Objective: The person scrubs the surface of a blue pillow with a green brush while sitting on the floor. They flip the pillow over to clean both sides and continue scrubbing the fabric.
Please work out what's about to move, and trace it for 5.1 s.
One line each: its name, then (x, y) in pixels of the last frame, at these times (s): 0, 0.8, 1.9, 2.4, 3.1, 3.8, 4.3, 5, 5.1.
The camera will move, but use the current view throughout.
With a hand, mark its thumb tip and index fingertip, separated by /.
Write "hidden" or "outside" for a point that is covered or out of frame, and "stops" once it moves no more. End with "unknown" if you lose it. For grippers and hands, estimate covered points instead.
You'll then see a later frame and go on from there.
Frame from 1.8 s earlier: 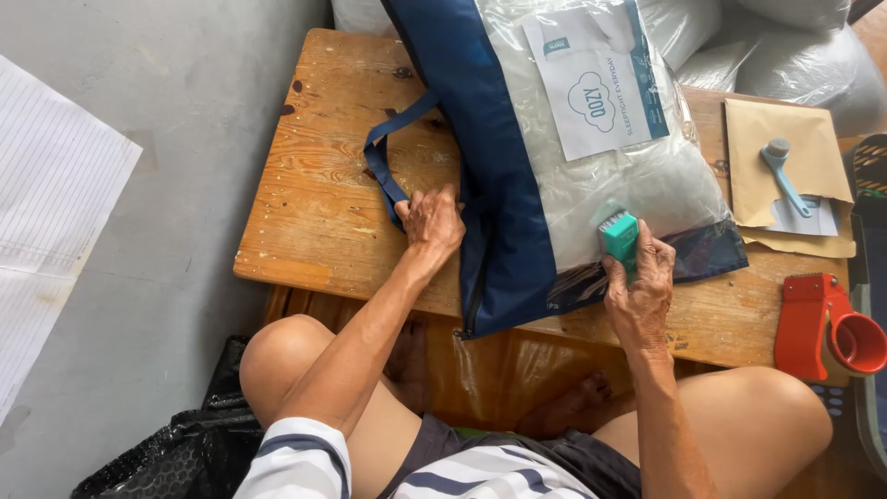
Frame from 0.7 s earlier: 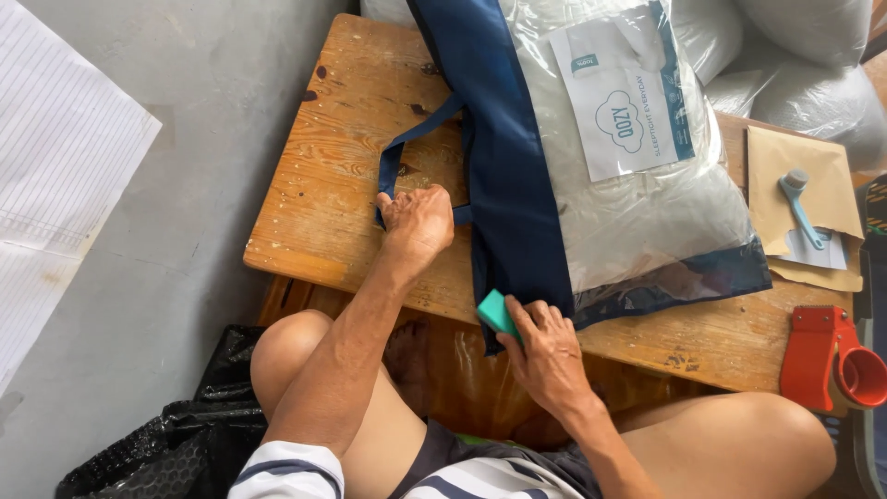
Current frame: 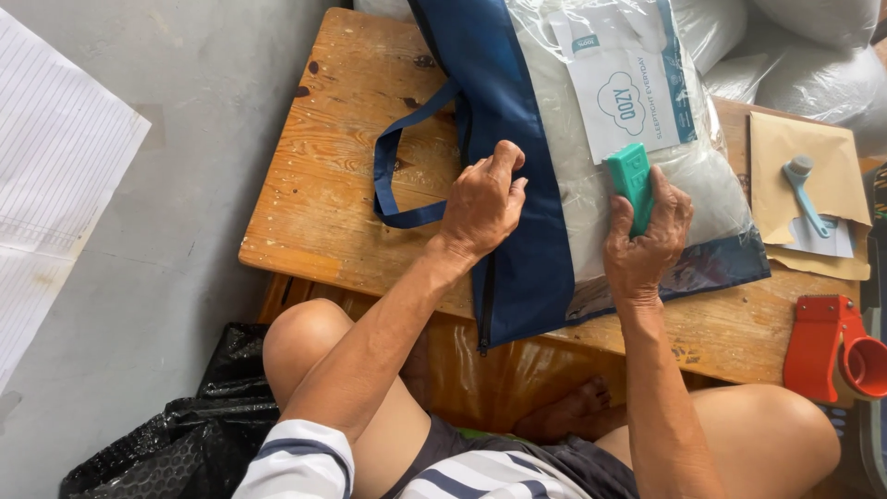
pillow in a blue and clear carry bag: (585, 132) (592, 131) (586, 133) (586, 133) (566, 124) (558, 134) (549, 132) (565, 100) (562, 95)
green scrub brush: (632, 183) (636, 182) (502, 281) (577, 190) (499, 262) (480, 209) (483, 294) (569, 217) (569, 225)
left hand: (521, 182)/(520, 164) (530, 167)/(533, 157) (438, 363)/(443, 368) (465, 376)/(454, 358) (428, 226)/(427, 230) (408, 229)/(419, 232) (413, 243)/(414, 246) (519, 188)/(452, 134) (518, 189)/(460, 130)
right hand: (615, 197)/(656, 166) (622, 195)/(657, 165) (516, 286)/(508, 255) (566, 212)/(595, 166) (511, 269)/(478, 251) (483, 244)/(483, 197) (490, 318)/(483, 276) (556, 237)/(577, 201) (562, 244)/(574, 207)

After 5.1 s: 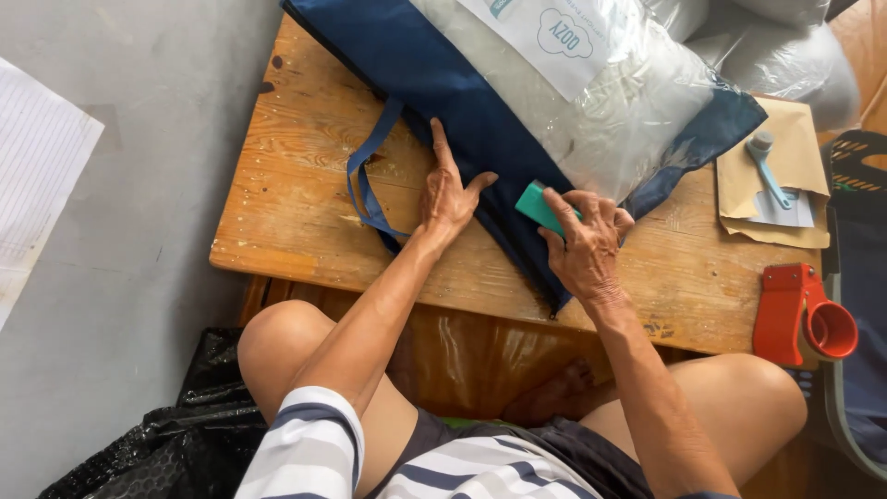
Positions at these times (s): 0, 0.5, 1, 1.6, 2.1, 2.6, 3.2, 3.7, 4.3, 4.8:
pillow in a blue and clear carry bag: (529, 79) (527, 88) (529, 91) (523, 112) (457, 161) (450, 155) (460, 159) (461, 158) (466, 157) (478, 156)
green scrub brush: (543, 209) (564, 263) (555, 310) (537, 341) (459, 244) (406, 7) (506, 414) (451, 6) (512, 387) (650, 54)
left hand: (492, 176)/(430, 119) (482, 182)/(456, 120) (479, 183)/(455, 123) (462, 212)/(454, 145) (433, 260)/(365, 154) (475, 305)/(407, 170) (463, 176)/(399, 106) (496, 227)/(427, 129) (479, 153)/(423, 70) (537, 105)/(504, 47)
right hand: (537, 230)/(546, 192) (563, 284)/(562, 248) (562, 328)/(551, 296) (542, 355)/(524, 316) (475, 257)/(443, 228) (420, 22)/(396, 11) (526, 392)/(493, 411) (465, 23)/outside (527, 383)/(492, 372) (658, 36)/(642, 38)

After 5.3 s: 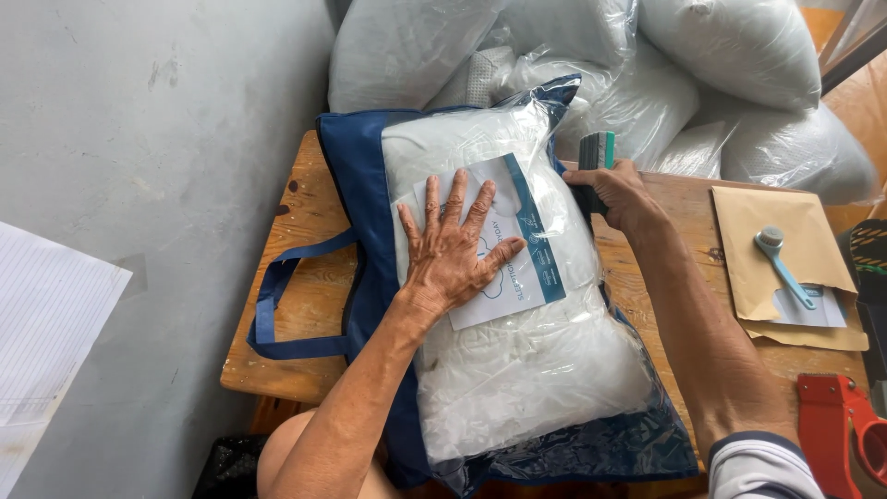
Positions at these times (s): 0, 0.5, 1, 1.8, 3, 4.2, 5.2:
pillow in a blue and clear carry bag: (478, 277) (482, 277) (481, 275) (482, 274) (478, 277) (477, 296) (488, 294)
green scrub brush: (596, 166) (624, 159) (584, 157) (538, 109) (567, 149) (552, 148) (620, 345)
left hand: (522, 240)/(491, 183) (526, 240)/(497, 183) (527, 242)/(499, 185) (535, 239)/(508, 179) (520, 244)/(507, 191) (508, 241)/(493, 183) (430, 268)/(375, 242)
right hand: (566, 174)/(580, 173) (597, 171)/(614, 164) (567, 178)/(579, 176) (531, 126)/(541, 103) (571, 159)/(573, 127) (542, 170)/(550, 133) (604, 329)/(602, 347)

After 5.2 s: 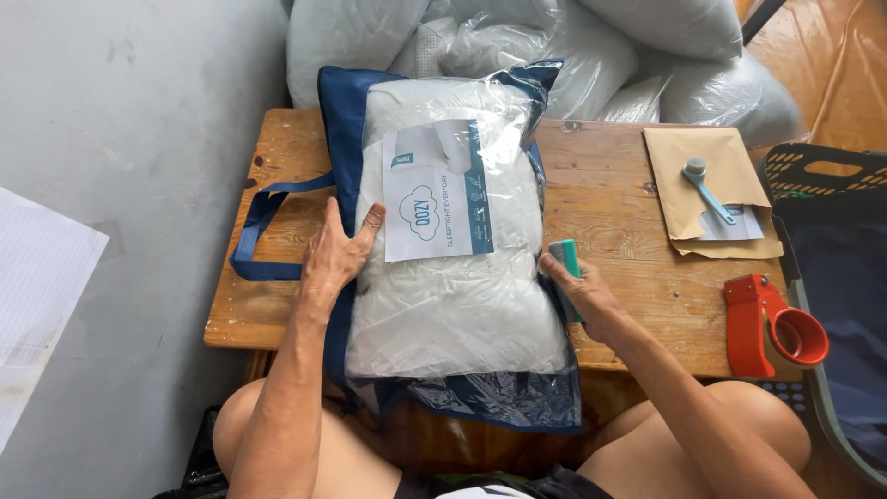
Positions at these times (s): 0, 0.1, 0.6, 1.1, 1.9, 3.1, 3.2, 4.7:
pillow in a blue and clear carry bag: (441, 233) (438, 231) (470, 233) (458, 238) (427, 225) (506, 230) (510, 224) (476, 193)
green scrub brush: (565, 270) (555, 274) (591, 254) (539, 327) (556, 284) (552, 277) (559, 264) (462, 239)
left hand: (381, 205)/(334, 194) (380, 206)/(342, 202) (371, 190)/(373, 187) (388, 199)/(396, 201) (381, 219)/(392, 227) (421, 225)/(398, 246) (429, 215)/(408, 238) (423, 179)/(441, 160)
right hand: (549, 256)/(552, 276) (536, 259)/(540, 281) (551, 242)/(554, 260) (498, 384)/(505, 337) (524, 263)/(532, 277) (528, 272)/(563, 265) (530, 259)/(569, 254) (470, 250)/(457, 234)

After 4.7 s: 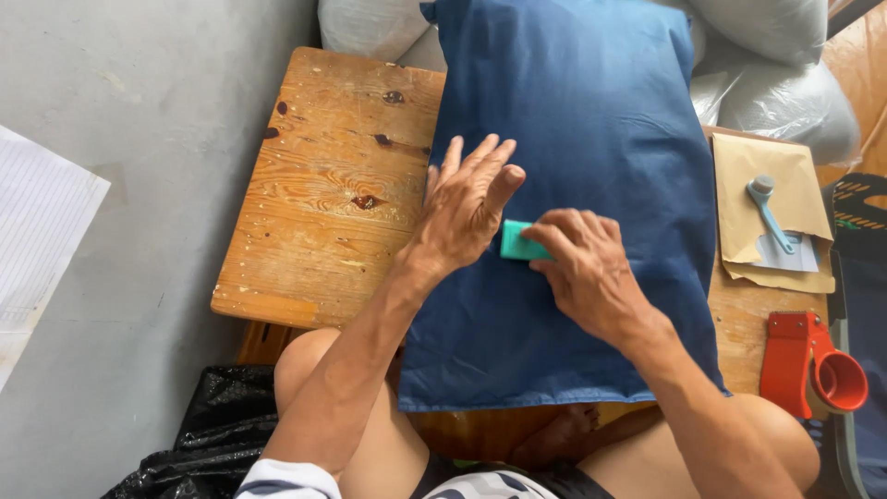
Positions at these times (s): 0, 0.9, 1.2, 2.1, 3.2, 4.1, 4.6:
pillow in a blue and clear carry bag: (561, 194) (574, 213) (580, 205) (572, 199) (573, 193) (564, 190) (569, 199)
green scrub brush: (528, 241) (587, 137) (584, 261) (625, 154) (666, 145) (681, 276) (808, 250)
left hand: (515, 175)/(515, 144) (603, 70)/(586, 45) (621, 98)/(597, 89) (633, 85)/(628, 73) (643, 121)/(656, 89) (618, 109)/(623, 75) (646, 130)/(645, 85)
right hand: (535, 254)/(525, 235) (597, 154)/(589, 118) (593, 270)/(587, 240) (629, 173)/(624, 134) (666, 165)/(677, 126) (724, 241)/(653, 253) (830, 211)/(804, 223)

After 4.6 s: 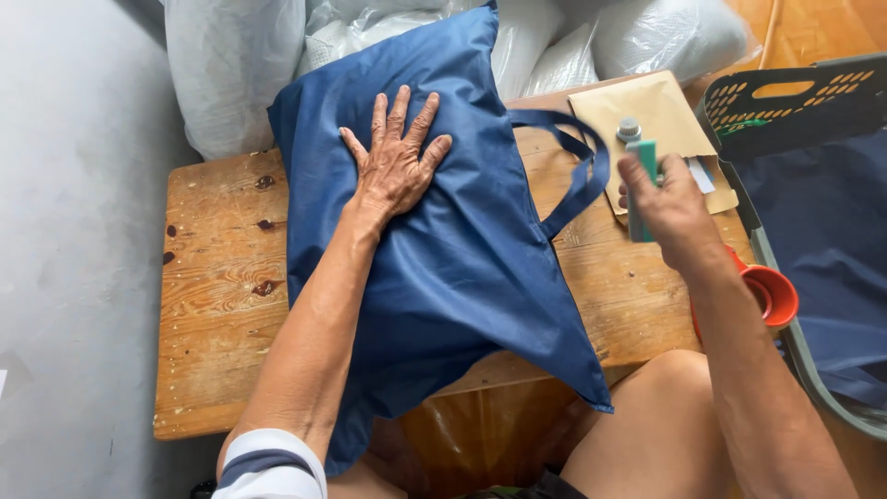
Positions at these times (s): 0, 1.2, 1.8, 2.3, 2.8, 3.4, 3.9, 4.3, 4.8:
green scrub brush: (642, 187) (551, 178) (526, 283) (585, 211) (468, 188) (563, 343) (532, 287) (594, 311) (482, 389)
left hand: (447, 137)/(437, 95) (478, 116)/(484, 104) (478, 119)/(484, 108) (472, 102)/(468, 82) (445, 133)/(454, 109) (486, 161)/(477, 120) (519, 236)/(516, 186) (529, 224)/(517, 170) (479, 234)/(467, 184)
right hand: (632, 148)/(636, 160) (552, 210)/(546, 163) (532, 301)/(510, 264) (582, 239)/(582, 186) (474, 204)/(455, 164) (567, 354)/(547, 318) (522, 294)/(539, 265) (583, 316)/(611, 285) (499, 396)/(491, 370)

